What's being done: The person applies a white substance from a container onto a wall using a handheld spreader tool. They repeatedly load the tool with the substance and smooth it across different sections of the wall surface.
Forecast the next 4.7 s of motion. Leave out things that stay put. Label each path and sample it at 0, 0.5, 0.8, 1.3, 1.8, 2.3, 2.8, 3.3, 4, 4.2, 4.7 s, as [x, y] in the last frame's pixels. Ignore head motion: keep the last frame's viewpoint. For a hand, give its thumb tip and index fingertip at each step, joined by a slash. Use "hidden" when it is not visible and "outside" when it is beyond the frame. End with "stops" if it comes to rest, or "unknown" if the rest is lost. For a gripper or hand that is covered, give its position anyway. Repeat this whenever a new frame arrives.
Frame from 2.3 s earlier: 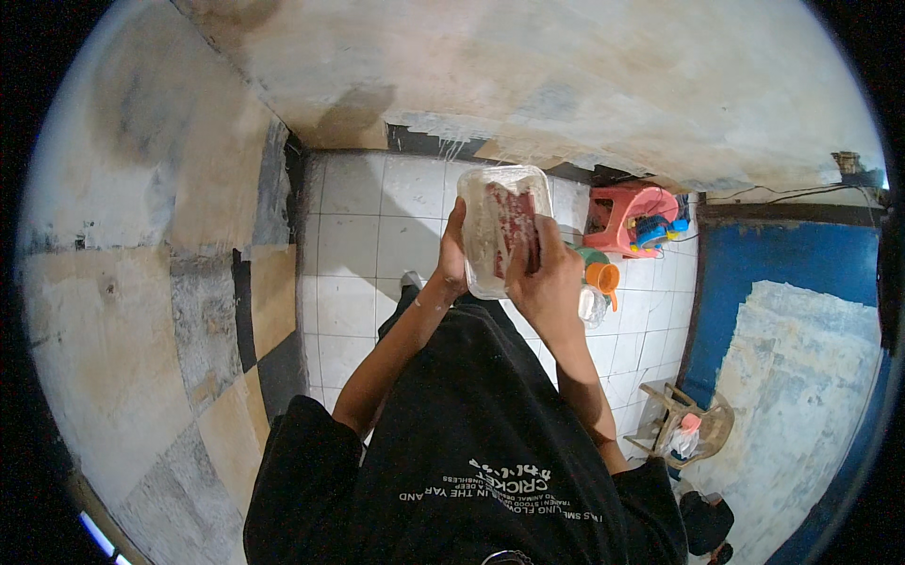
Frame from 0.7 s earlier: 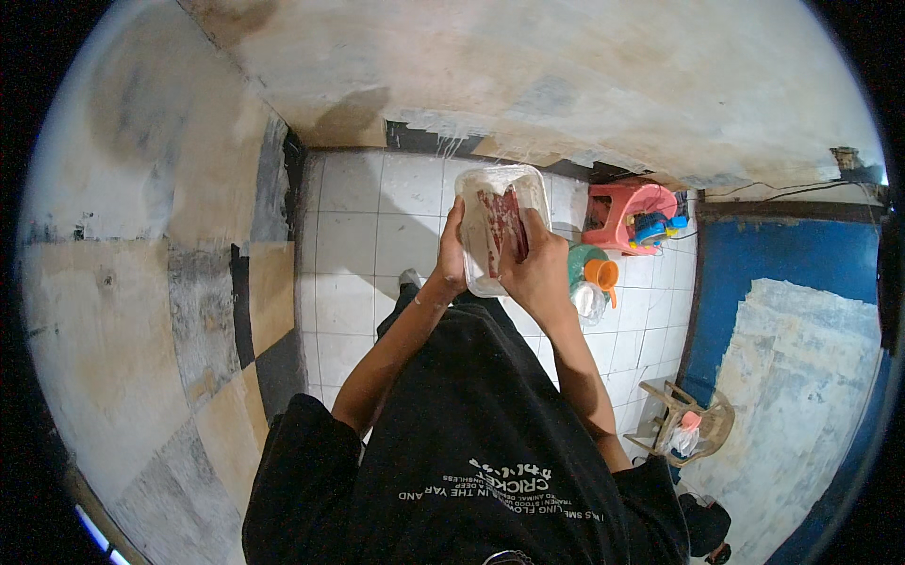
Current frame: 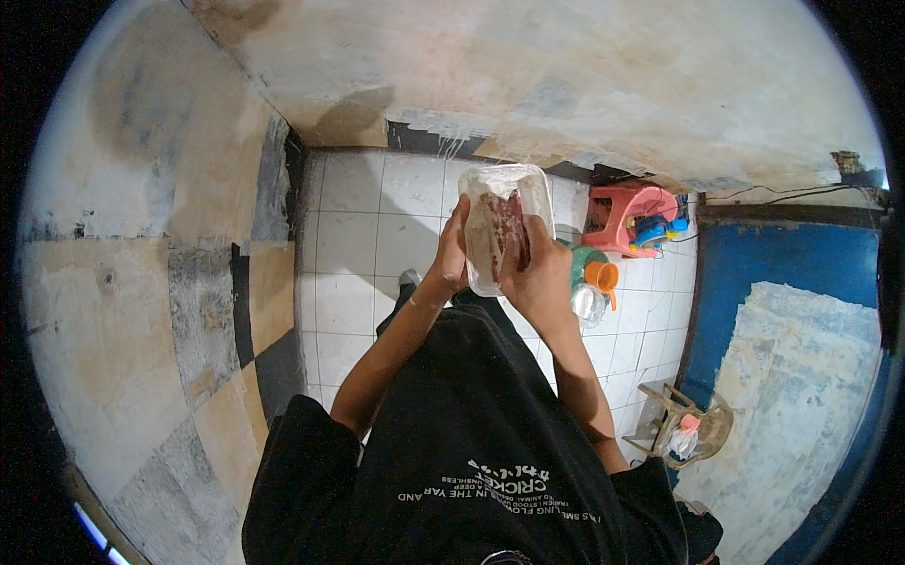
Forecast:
red putty spreader: [506, 232] [504, 227] [525, 220] [515, 228] [514, 221] [527, 221] [512, 226] [513, 227] [512, 233] [508, 227] [518, 226]
right hand: [514, 240]/[520, 228] [510, 237]/[517, 225] [532, 230]/[540, 222] [522, 232]/[529, 224] [520, 230]/[526, 221] [534, 231]/[541, 228] [517, 237]/[525, 235] stops

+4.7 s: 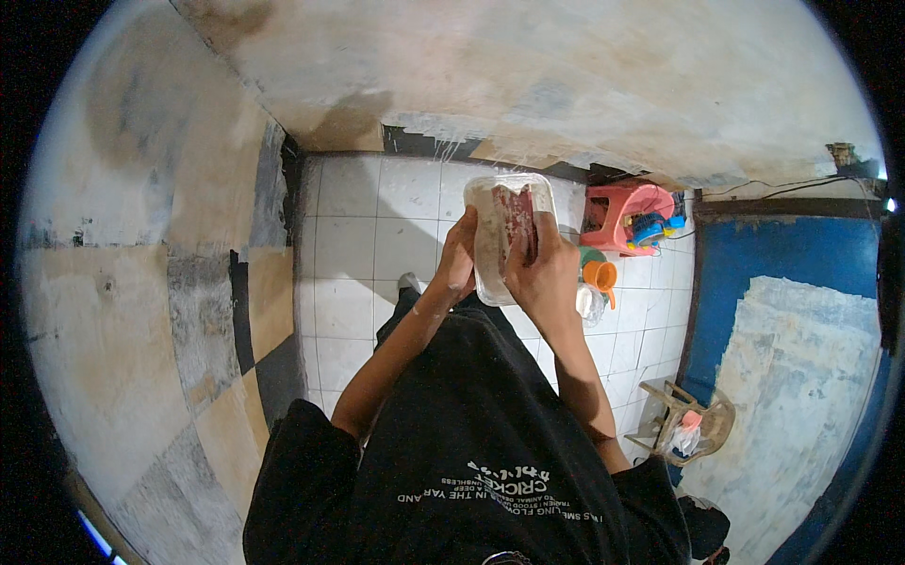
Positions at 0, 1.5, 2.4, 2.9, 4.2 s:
right hand: [521, 235]/[529, 233] [519, 238]/[526, 233] [521, 241]/[528, 238] [534, 236]/[541, 231] [539, 240]/[545, 242]

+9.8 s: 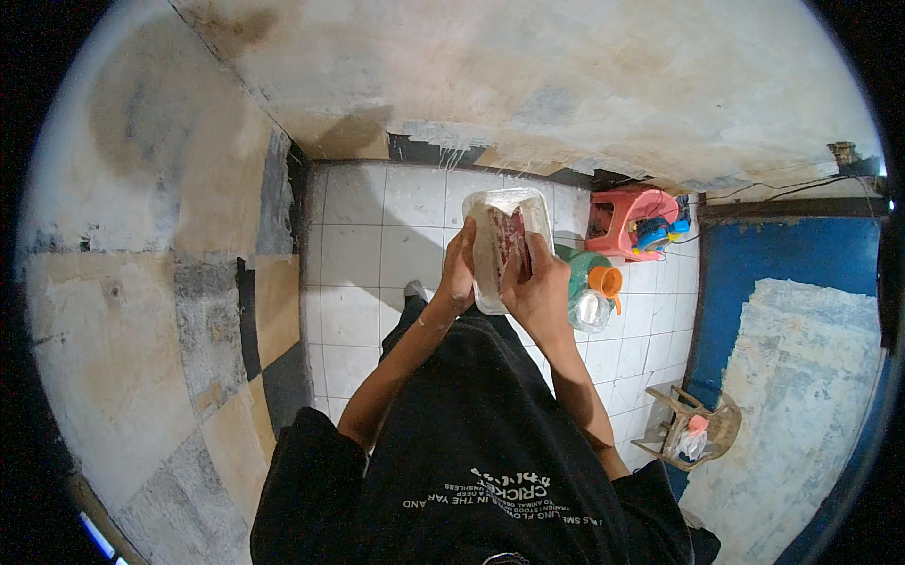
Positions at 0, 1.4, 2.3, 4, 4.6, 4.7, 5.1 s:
red putty spreader: [509, 244] [496, 244] [500, 242] [527, 241] [518, 251] [532, 247] [523, 255]
right hand: [517, 253]/[522, 248] [502, 253]/[508, 246] [504, 252]/[511, 247] [537, 245]/[541, 242] [530, 256]/[534, 252] [541, 256]/[546, 252] [533, 262]/[537, 256]

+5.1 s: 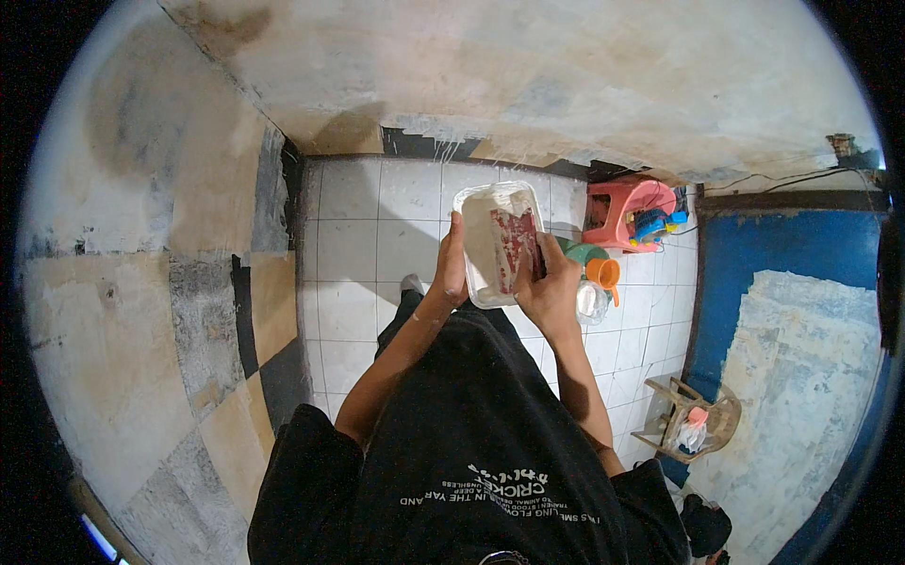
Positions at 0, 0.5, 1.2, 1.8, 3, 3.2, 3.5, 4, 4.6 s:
red putty spreader: [516, 247] [511, 237] [503, 239] [506, 233] [496, 243] [501, 237] [494, 238] [495, 232] [485, 228]
left hand: [453, 214]/[493, 212] [452, 214]/[490, 212] [450, 211]/[489, 209] [450, 211]/[489, 207] [446, 212]/[488, 208] [447, 210]/[489, 206] [445, 210]/[487, 207] [445, 206]/[487, 204] [437, 200]/[481, 197]
right hand: [527, 254]/[530, 248] [522, 249]/[527, 241] [516, 245]/[518, 237] [511, 241]/[518, 235] [509, 246]/[513, 242] [510, 241]/[513, 234] [505, 242]/[509, 240] [504, 237]/[507, 231] [498, 231]/[501, 224]

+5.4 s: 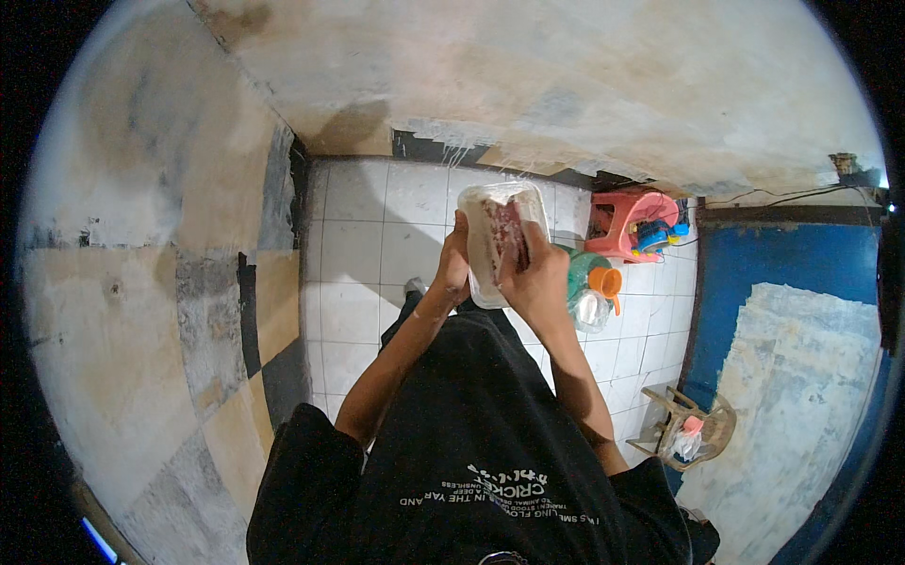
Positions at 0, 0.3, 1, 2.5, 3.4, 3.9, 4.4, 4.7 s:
clear plastic container of putty: [503, 243] [503, 243] [504, 238] [527, 154] [512, 142] [491, 134] [451, 131] [453, 127]
red putty spreader: [503, 237] [507, 239] [505, 234] [545, 131] [521, 126] [494, 109] [455, 109] [461, 100]
left hand: [455, 210]/[498, 208] [454, 212]/[497, 208] [454, 206]/[499, 204] [476, 125]/[516, 128] [466, 107]/[507, 118] [445, 97]/[490, 111] [403, 99]/[450, 105] [402, 99]/[447, 104]
right hand: [515, 243]/[519, 235] [512, 246]/[517, 237] [512, 238]/[518, 233] [552, 136]/[554, 133] [530, 134]/[534, 125] [506, 111]/[509, 109] [463, 108]/[467, 101] [466, 102]/[469, 97]

